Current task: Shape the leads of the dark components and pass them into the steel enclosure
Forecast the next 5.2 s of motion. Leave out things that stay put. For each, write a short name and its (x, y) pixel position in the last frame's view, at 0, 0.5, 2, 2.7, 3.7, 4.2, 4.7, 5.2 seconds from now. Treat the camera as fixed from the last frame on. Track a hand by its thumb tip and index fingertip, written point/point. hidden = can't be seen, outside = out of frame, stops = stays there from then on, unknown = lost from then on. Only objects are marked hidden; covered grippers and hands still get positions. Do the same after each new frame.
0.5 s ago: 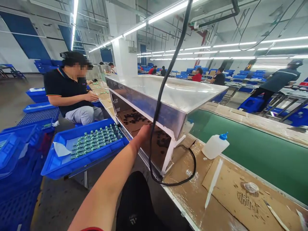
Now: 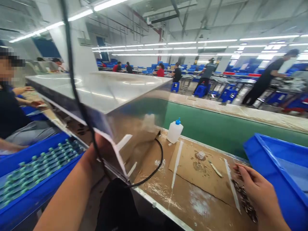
small black and yellow component: hidden (230, 160) (220, 155) (207, 151) (209, 151) (209, 153) (207, 152) (201, 154)
right hand: (240, 168)/(238, 167) (231, 165)/(229, 160) (221, 156)/(219, 154) (210, 151)/(206, 148) (211, 151)/(209, 149) (211, 154)/(209, 154) (209, 155)/(207, 151) (205, 155)/(201, 152)

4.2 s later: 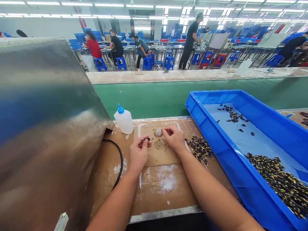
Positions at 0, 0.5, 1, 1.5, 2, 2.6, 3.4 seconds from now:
small black and yellow component: (162, 130) (159, 134) (154, 140) stops
right hand: (163, 130)/(163, 131) (161, 136)/(158, 132) (156, 140)/(154, 137) (156, 142)/(154, 139) (156, 142)/(154, 139) (157, 143)/(155, 139) (157, 144)/(154, 141)

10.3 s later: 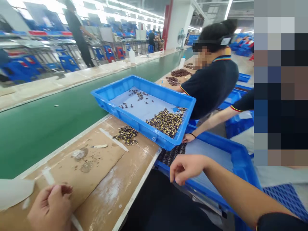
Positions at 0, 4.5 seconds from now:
right hand: (177, 186)/(172, 184) (86, 167)/(89, 164)

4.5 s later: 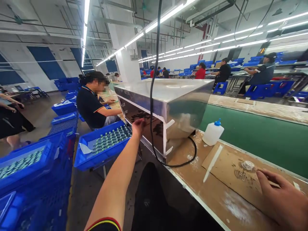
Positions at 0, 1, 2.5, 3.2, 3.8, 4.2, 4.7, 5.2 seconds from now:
small black and yellow component: hidden (263, 165) (254, 157) (253, 156) (251, 158) (249, 160) (253, 158) (250, 157)
left hand: (141, 117)/(141, 120) (240, 154)/(236, 152) (235, 153)/(235, 152) (235, 154)/(235, 152) (241, 157)/(238, 157) (245, 160)/(243, 160) (240, 152)/(235, 152) (240, 153)/(236, 152)
right hand: (257, 172)/(259, 174) (269, 169)/(261, 163) (258, 159)/(252, 157) (258, 159)/(252, 156) (256, 160)/(254, 161) (259, 160)/(256, 161) (258, 160)/(256, 163) (250, 161)/(251, 155)

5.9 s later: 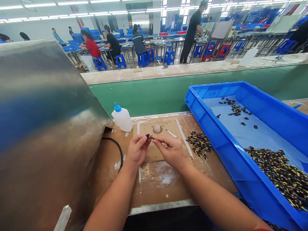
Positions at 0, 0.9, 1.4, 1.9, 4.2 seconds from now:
small dark plastic part: (148, 136) (150, 136) (151, 135) (157, 134) hidden
left hand: (147, 138)/(146, 136) (150, 138)/(148, 136) (151, 139)/(153, 135) (157, 143)/(157, 135) (154, 138)/(154, 134)
right hand: (155, 141)/(152, 138) (156, 141)/(152, 138) (157, 139)/(154, 137) (159, 138)/(159, 136) outside

